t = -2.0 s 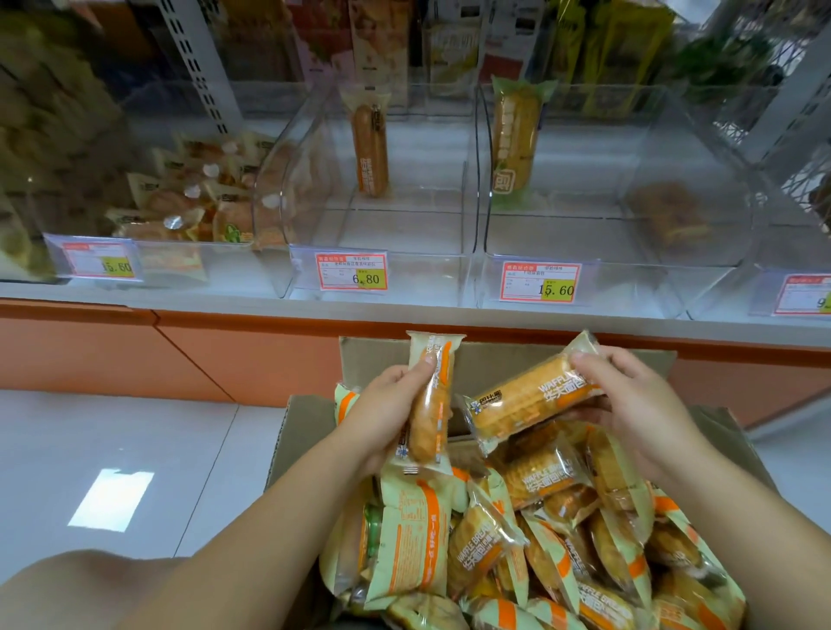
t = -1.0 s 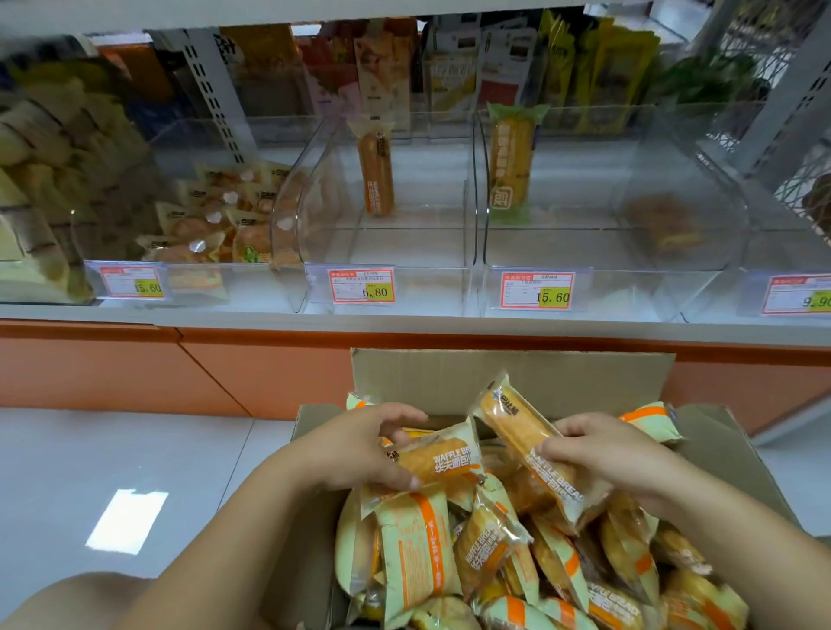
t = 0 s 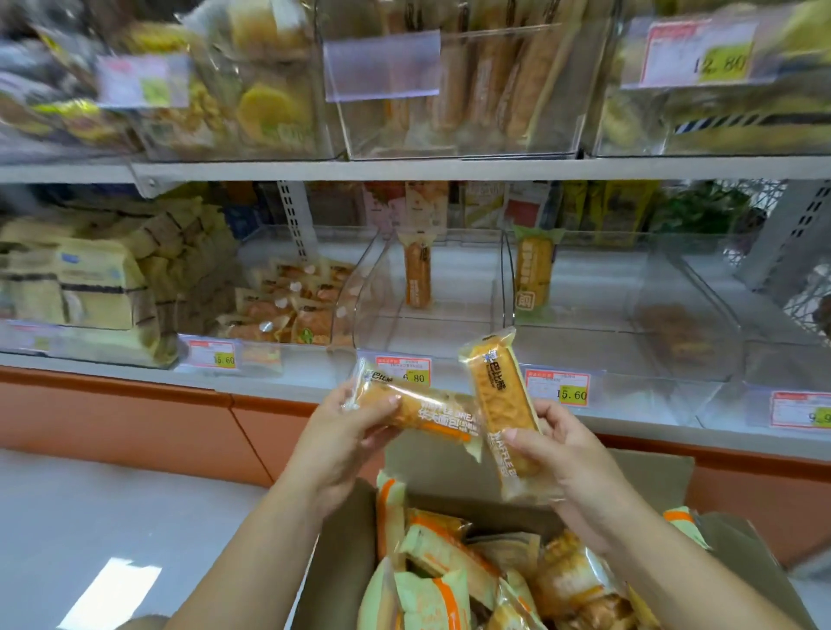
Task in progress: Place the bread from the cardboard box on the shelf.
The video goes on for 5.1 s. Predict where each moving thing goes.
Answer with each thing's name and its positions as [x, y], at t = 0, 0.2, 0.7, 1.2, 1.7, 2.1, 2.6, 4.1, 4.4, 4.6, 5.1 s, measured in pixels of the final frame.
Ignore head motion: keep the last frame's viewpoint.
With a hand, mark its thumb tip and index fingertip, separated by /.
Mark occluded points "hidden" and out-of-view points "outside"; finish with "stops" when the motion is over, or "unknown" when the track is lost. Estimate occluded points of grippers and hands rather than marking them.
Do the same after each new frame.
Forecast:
wrapped waffle bread: [506, 413] [477, 380] [442, 260] [452, 267] [456, 268] [449, 265] [447, 260] [443, 273] stops
wrapped waffle bread: [418, 408] [391, 367] [353, 307] [346, 328] [346, 332] [348, 329] [350, 327] [474, 277] stops
left hand: [400, 403]/[389, 381] [374, 353]/[378, 346] [341, 277]/[341, 279] [333, 289]/[333, 283] [335, 293]/[337, 286] [339, 288]/[340, 283] [345, 287]/[342, 281] [363, 315]/[359, 278] [371, 319]/[353, 278] [381, 346]/[368, 300] [504, 608]/[516, 543]
right hand: [491, 442]/[500, 409] [470, 399]/[467, 371] [431, 267]/[433, 256] [452, 269]/[446, 274] [423, 275]/[465, 255] [418, 270]/[462, 251] [423, 262]/[470, 248] [466, 258]/[471, 236] [461, 259]/[472, 222] [463, 283]/[461, 251] [573, 556]/[541, 522]

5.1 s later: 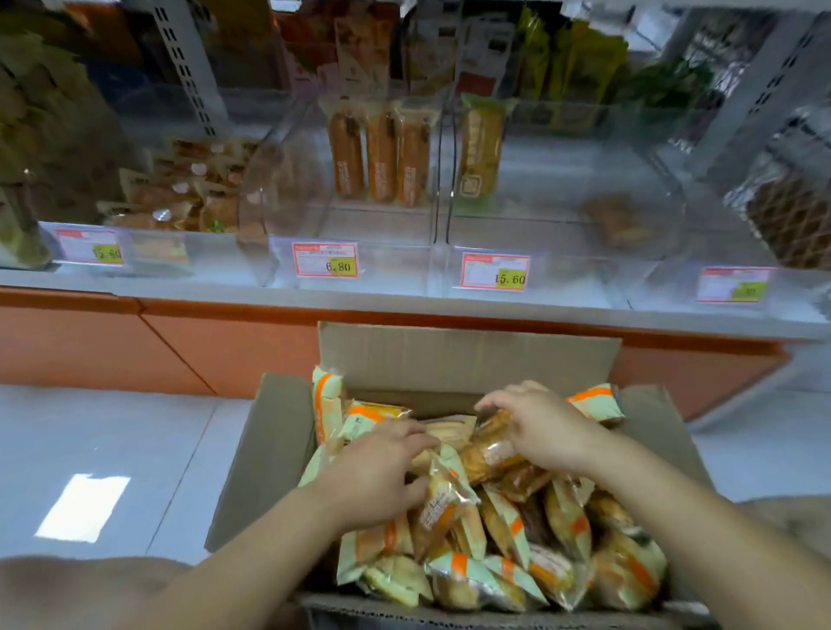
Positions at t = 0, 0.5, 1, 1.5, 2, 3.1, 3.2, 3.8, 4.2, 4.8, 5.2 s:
wrapped waffle bread: [493, 449] [491, 440] [479, 416] [487, 360] [439, 430] [479, 377] [472, 366] [330, 112] [342, 166] [305, 147] [320, 157]
wrapped waffle bread: [439, 507] [431, 481] [407, 420] [386, 426] [367, 415] [390, 372] [383, 364] [234, 200] [238, 212] [231, 209] [274, 155]
left hand: [434, 479]/[448, 424] [451, 459]/[429, 429] [422, 362]/[427, 374] [387, 358]/[405, 384] [375, 351]/[391, 377] [359, 357]/[348, 334] [354, 334]/[355, 322] [227, 157]/[226, 147] [226, 167]/[231, 161] [220, 160]/[225, 156] [243, 135]/[222, 106]
right hand: [502, 431]/[474, 405] [495, 438]/[472, 392] [483, 412]/[479, 347] [492, 349]/[518, 307] [429, 434]/[436, 411] [442, 380]/[458, 361] [427, 366]/[447, 346] [299, 118]/[322, 114] [320, 159]/[352, 152] [293, 145]/[312, 134] [275, 139]/[284, 122]

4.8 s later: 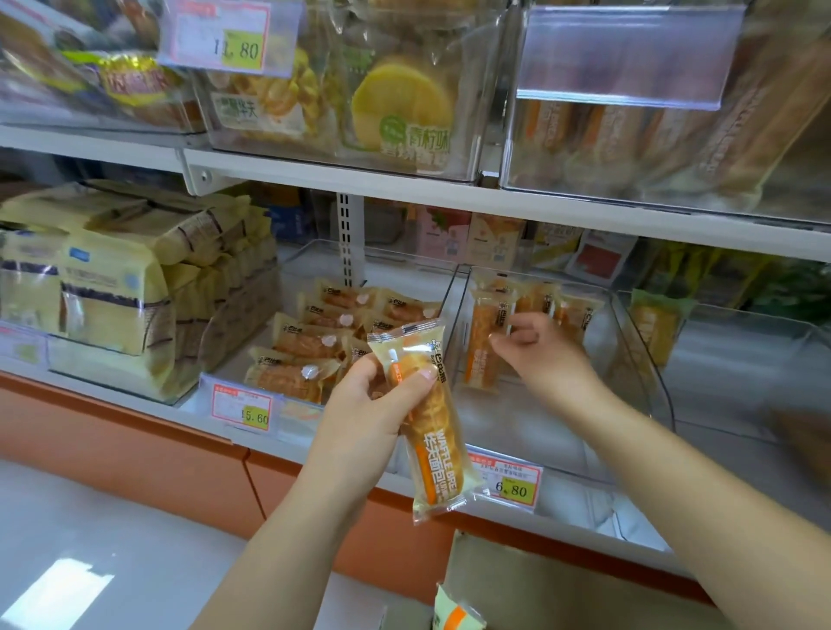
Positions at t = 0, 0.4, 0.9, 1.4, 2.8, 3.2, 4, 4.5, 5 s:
wrapped waffle bread: [427, 421] [487, 370] [529, 344] [530, 349] [528, 337] stops
left hand: [431, 368]/[428, 358] [468, 352]/[440, 311] [443, 394]/[415, 325] [446, 411]/[424, 344] outside outside outside outside outside
right hand: [483, 341]/[493, 325] [495, 356]/[499, 333] [523, 343]/[537, 341] [524, 354]/[546, 339] outside outside outside outside outside

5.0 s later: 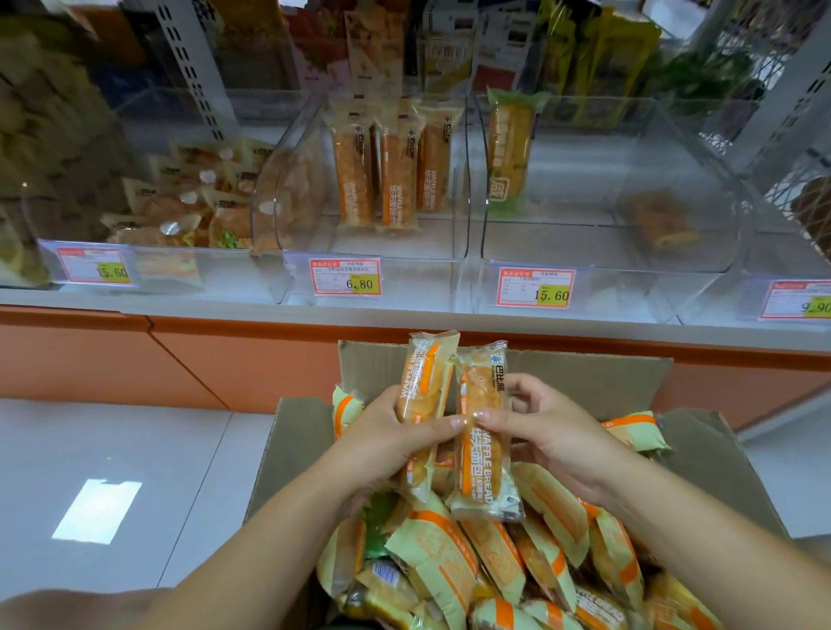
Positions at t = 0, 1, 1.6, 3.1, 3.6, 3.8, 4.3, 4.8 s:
wrapped waffle bread: [422, 403] [333, 252] [289, 215] [338, 185] [347, 199] stops
wrapped waffle bread: [483, 431] [436, 240] [426, 183] [429, 175] stops
wrapped waffle bread: hidden hidden hidden hidden hidden hidden [372, 443] [407, 468]
wrapped waffle bread: [347, 413] [347, 413] [347, 413] [347, 413] [347, 413] [347, 413] [347, 413] [355, 433]
left hand: [466, 416]/[445, 393] [328, 291]/[319, 245] [279, 228]/[251, 188] [279, 216]/[240, 160] [277, 219]/[239, 153] [274, 220]/[244, 157] [260, 230]/[236, 171] [370, 424]/[353, 401]
right hand: [476, 419]/[477, 387] [429, 221]/[475, 103] [418, 167]/[430, 123] [328, 194]/[353, 179] [338, 207]/[363, 210] [334, 205]/[363, 202] [363, 175]/[359, 145] [431, 454]/[424, 430]

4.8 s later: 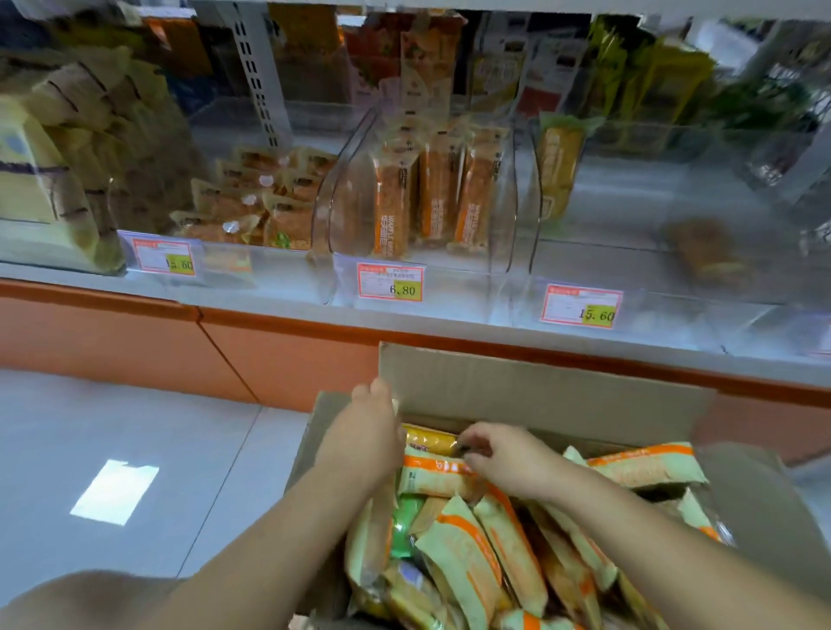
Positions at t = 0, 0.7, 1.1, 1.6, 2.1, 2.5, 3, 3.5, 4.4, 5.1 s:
wrapped waffle bread: [439, 474] [518, 433] [518, 432] [527, 432] [517, 408] [492, 320] [433, 200] [424, 211] hidden [427, 210]
wrapped waffle bread: [390, 435] [450, 430] [467, 444] [455, 433] [434, 420] [399, 337] [392, 292] [388, 299] [428, 225] [468, 222]
left hand: [405, 428]/[390, 404] [462, 429]/[442, 400] [463, 416]/[477, 409] [464, 432]/[452, 407] [437, 470]/[436, 387] [402, 365]/[406, 299] [387, 308]/[371, 266] [381, 309]/[371, 268] [410, 208]/[384, 144] [333, 229]/[302, 162]
right hand: [462, 463]/[454, 439] [508, 453]/[512, 418] [513, 440]/[503, 410] [526, 442]/[504, 420] [520, 454]/[530, 405] [527, 349]/[543, 283] [433, 188]/[447, 142] [424, 179]/[431, 146] [420, 210]/[431, 103] [458, 206]/[476, 157]

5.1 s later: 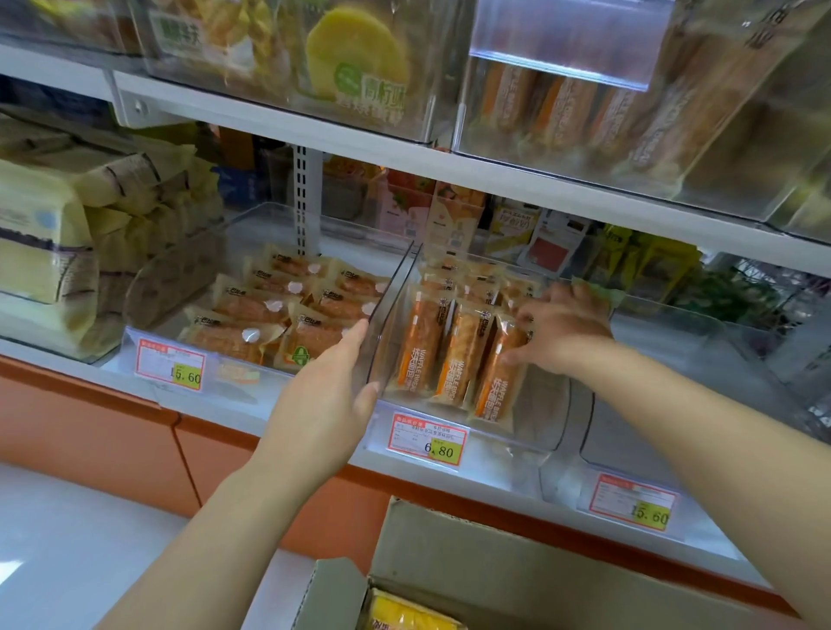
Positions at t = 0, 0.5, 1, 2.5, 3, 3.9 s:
wrapped waffle bread: [501, 370] [501, 365] [503, 364] [508, 355] stops
left hand: [377, 371]/[360, 299] [379, 373]/[362, 301] [382, 400]/[373, 329] outside outside outside
right hand: [496, 355]/[515, 309] [506, 362]/[518, 306] [510, 368]/[522, 309] outside outside outside

